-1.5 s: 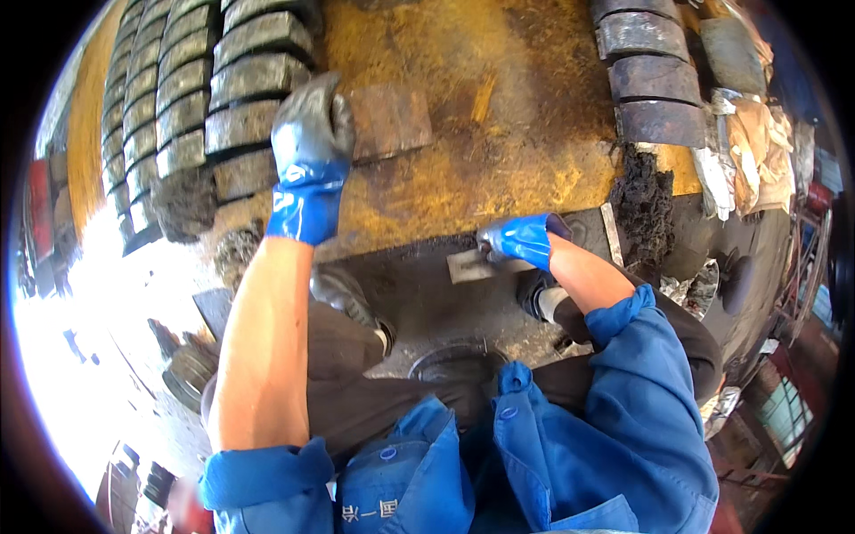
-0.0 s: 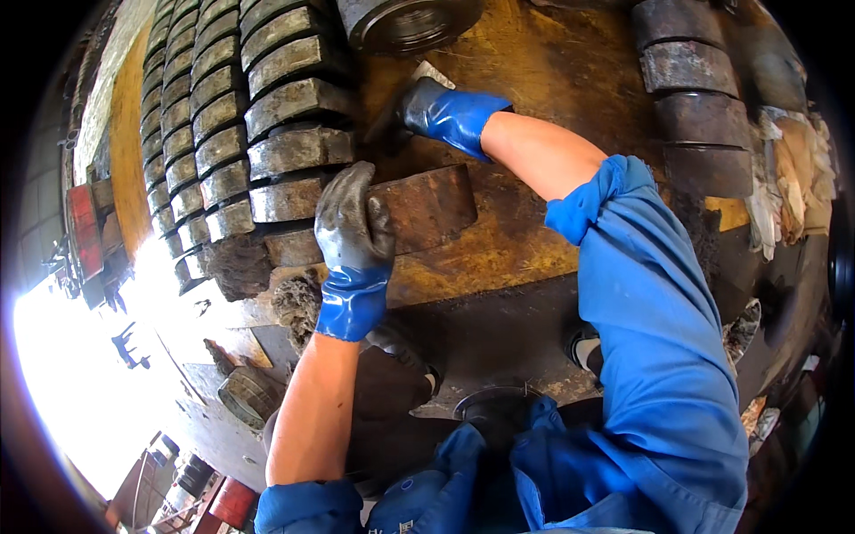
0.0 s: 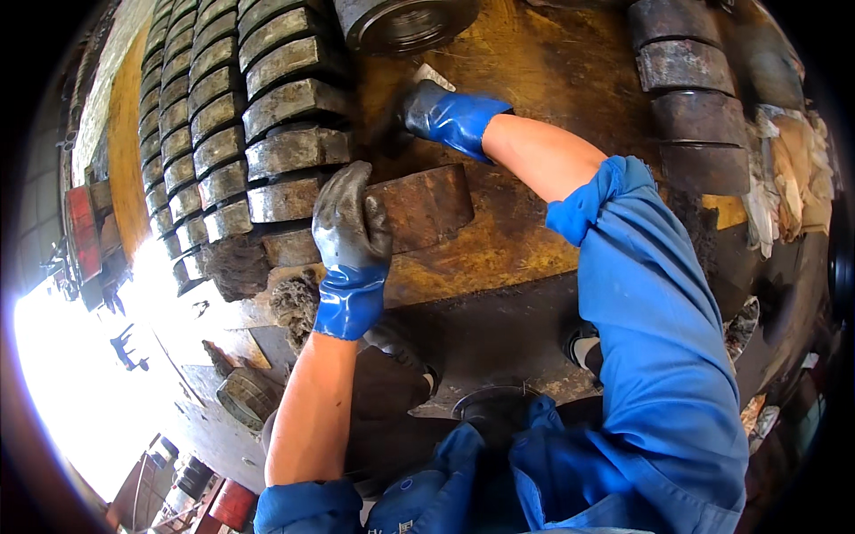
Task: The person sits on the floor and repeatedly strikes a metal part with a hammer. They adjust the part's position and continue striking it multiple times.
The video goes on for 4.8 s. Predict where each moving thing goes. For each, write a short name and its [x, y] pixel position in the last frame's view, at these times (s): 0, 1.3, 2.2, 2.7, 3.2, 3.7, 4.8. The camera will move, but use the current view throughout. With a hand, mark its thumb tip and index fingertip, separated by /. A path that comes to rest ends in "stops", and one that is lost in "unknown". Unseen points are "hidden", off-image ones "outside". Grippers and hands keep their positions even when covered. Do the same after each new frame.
small rectangular metal trowel: [406, 101] [505, 251] [519, 209] [606, 195] [611, 153] [623, 77] [507, 152]
right hand: [404, 110]/[396, 108] [517, 239]/[515, 235] [531, 205]/[533, 199] [614, 188]/[612, 192] [614, 138]/[611, 144] [615, 82]/[618, 87] [502, 156]/[504, 157]

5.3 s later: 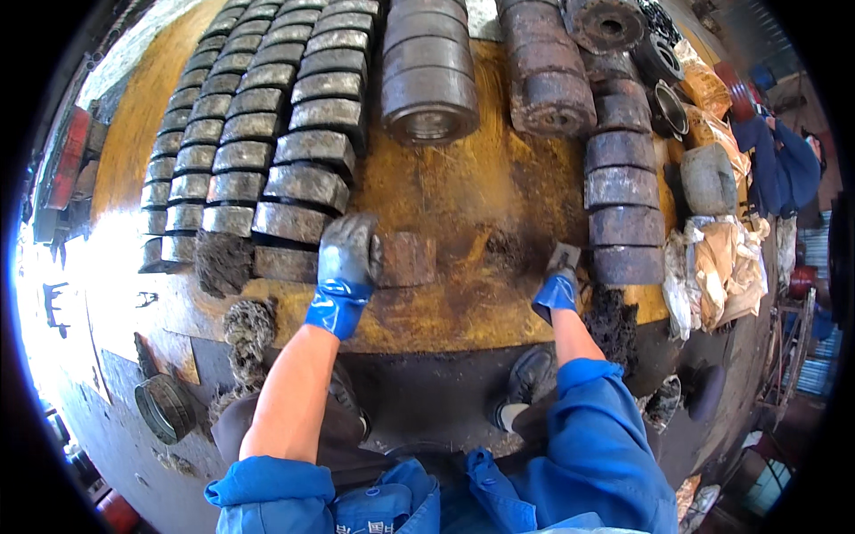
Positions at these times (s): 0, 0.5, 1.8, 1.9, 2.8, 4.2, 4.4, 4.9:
rusty round metal part with holes: [398, 259] [404, 258] [397, 260] [401, 258] [404, 261] [390, 277] [379, 276] [388, 244]
small rectangular metal trowel: [561, 264] [539, 210] [525, 239] [535, 253] [525, 191] [570, 438] [548, 426] hidden
left hand: [372, 237]/[371, 219] [375, 235]/[377, 216] [372, 234]/[375, 216] [370, 234]/[374, 217] [375, 238]/[376, 219] [334, 293]/[345, 253] [312, 283]/[319, 228] [339, 267]/[319, 229]
right hand: [554, 266]/[553, 267] [536, 219]/[538, 218] [520, 256]/[524, 257] [520, 265]/[524, 267] [521, 183]/[519, 187] [570, 442]/[563, 443] [554, 434]/[548, 433] [673, 351]/[670, 354]

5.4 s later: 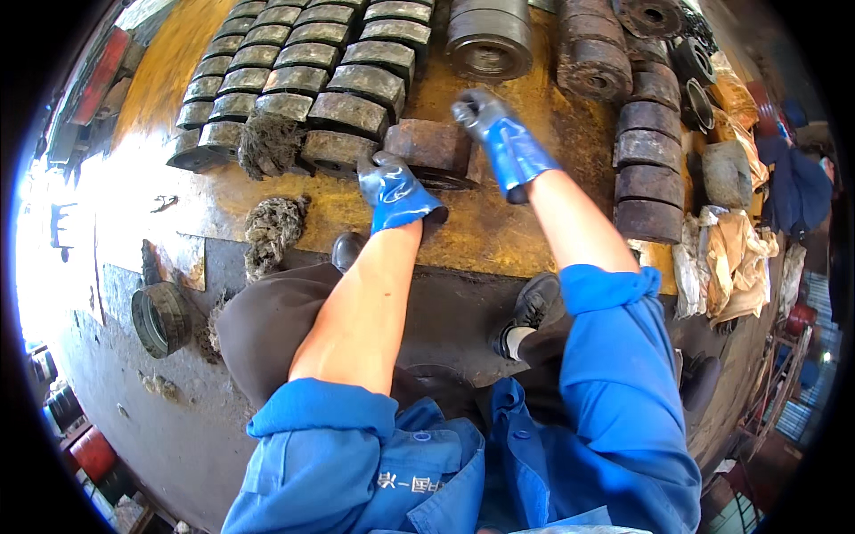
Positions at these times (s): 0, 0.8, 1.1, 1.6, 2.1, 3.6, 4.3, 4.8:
rusty round metal part with holes: [432, 152] [468, 181] [463, 205] [441, 222] [439, 245] [444, 230] [429, 222] [437, 227]
left hand: [383, 153]/[378, 145] [468, 209]/[444, 194] [444, 241]/[421, 216] [405, 233]/[398, 222] [385, 255]/[405, 246] [431, 189]/[417, 178] [400, 183]/[394, 172] [388, 204]/[380, 195]
right hand: [457, 109]/[462, 101] [501, 224]/[496, 226] [474, 262]/[477, 254] [430, 296]/[437, 289] [507, 197]/[501, 191] [645, 320]/[643, 323] [562, 349]/[567, 348] [572, 342]/[573, 340]

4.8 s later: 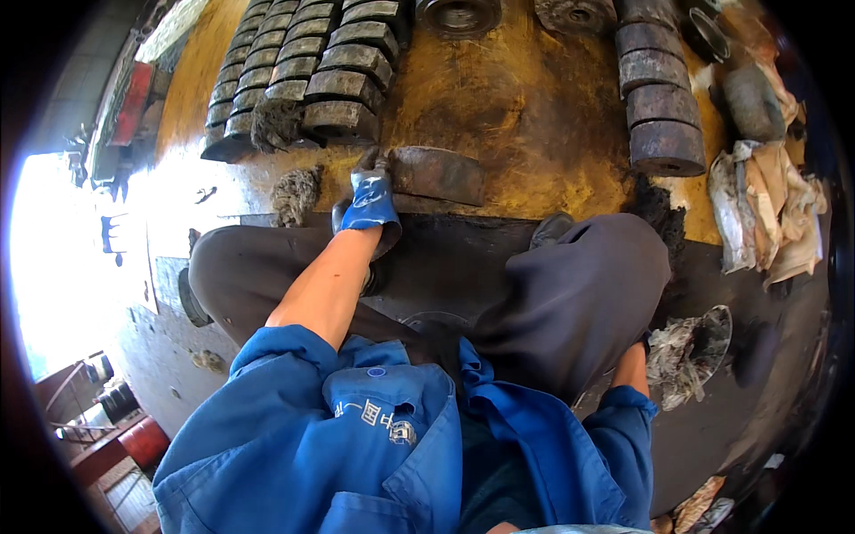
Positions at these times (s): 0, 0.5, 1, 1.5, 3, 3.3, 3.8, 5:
long steel scraper blade with bolt handle: hidden [719, 298] [558, 52] [463, 178] [466, 219] [452, 207] [481, 212] [469, 214]
left hand: [383, 157]/[378, 151] [403, 161]/[393, 158] [430, 174]/[400, 162] [433, 182]/[400, 167] [407, 198]/[401, 167] [413, 198]/[406, 168] [406, 180]/[405, 173] [394, 151]/[390, 138]
right hand: [607, 302]/[611, 300] [721, 274]/[717, 262] [619, 131]/[601, 92] [469, 212]/[461, 186] [473, 235]/[460, 217] [454, 232]/[439, 211] [486, 248]/[478, 224] [495, 258]/[488, 239]

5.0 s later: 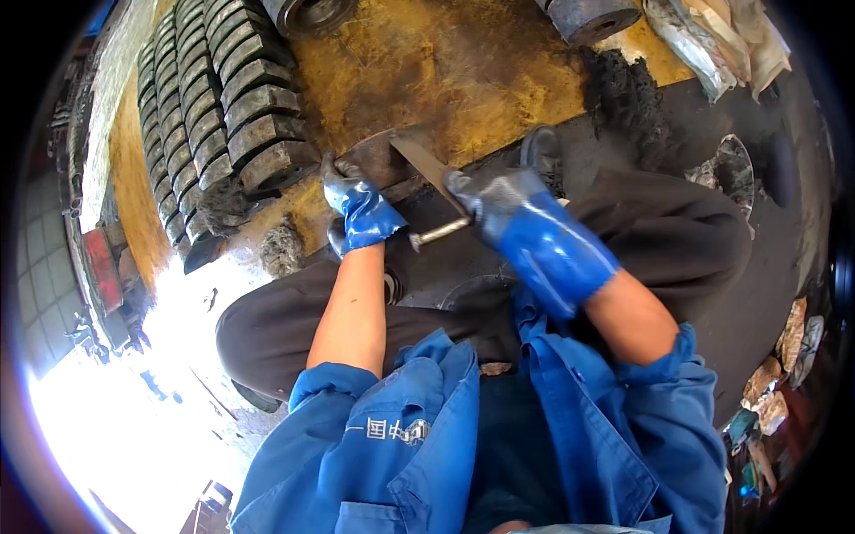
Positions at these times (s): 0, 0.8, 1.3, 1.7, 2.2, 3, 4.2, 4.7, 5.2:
long steel scraper blade with bolt handle: [438, 179] [455, 190] [450, 165] [454, 178] [465, 153] [432, 179] [334, 125] [347, 111] [405, 66]
right hand: [482, 212]/[464, 198] [482, 218]/[476, 220] [476, 185]/[463, 175] [479, 182]/[470, 185] [479, 170]/[474, 174] [474, 209]/[465, 203] [338, 113]/[338, 113] [349, 104]/[351, 104] [419, 55]/[406, 61]

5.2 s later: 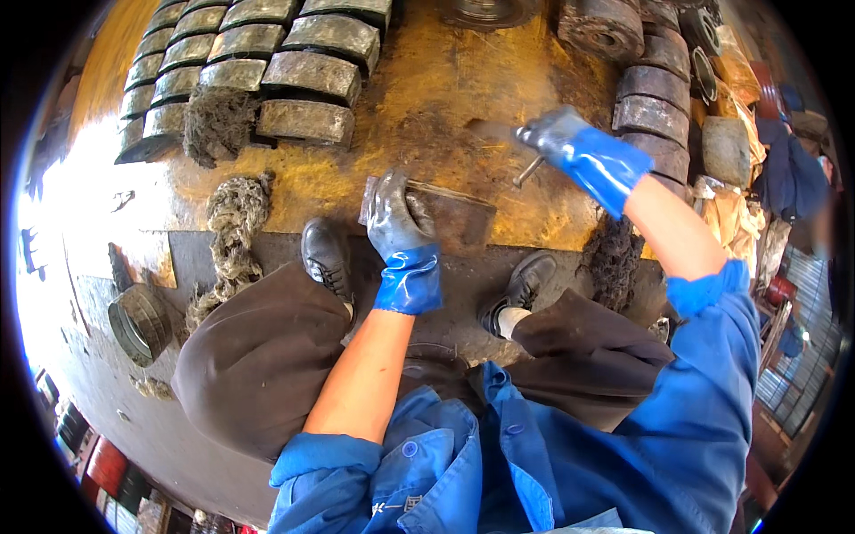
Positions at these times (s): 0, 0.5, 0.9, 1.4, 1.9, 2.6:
rusty round metal part with holes: [441, 216] [450, 202] [484, 140] [490, 135] stops
long steel scraper blade with bolt handle: [514, 136] [664, 190] [743, 223] [692, 136] [530, 230] [518, 200]
left hand: [412, 198]/[404, 176] [430, 168]/[421, 156] [453, 71]/[438, 68] [550, 73]/[504, 32] outside outside
right hand: [536, 142]/[518, 132] [666, 228]/[655, 210] [731, 236]/[720, 218] [677, 174]/[664, 153] [540, 251]/[535, 227] [523, 227]/[528, 201]

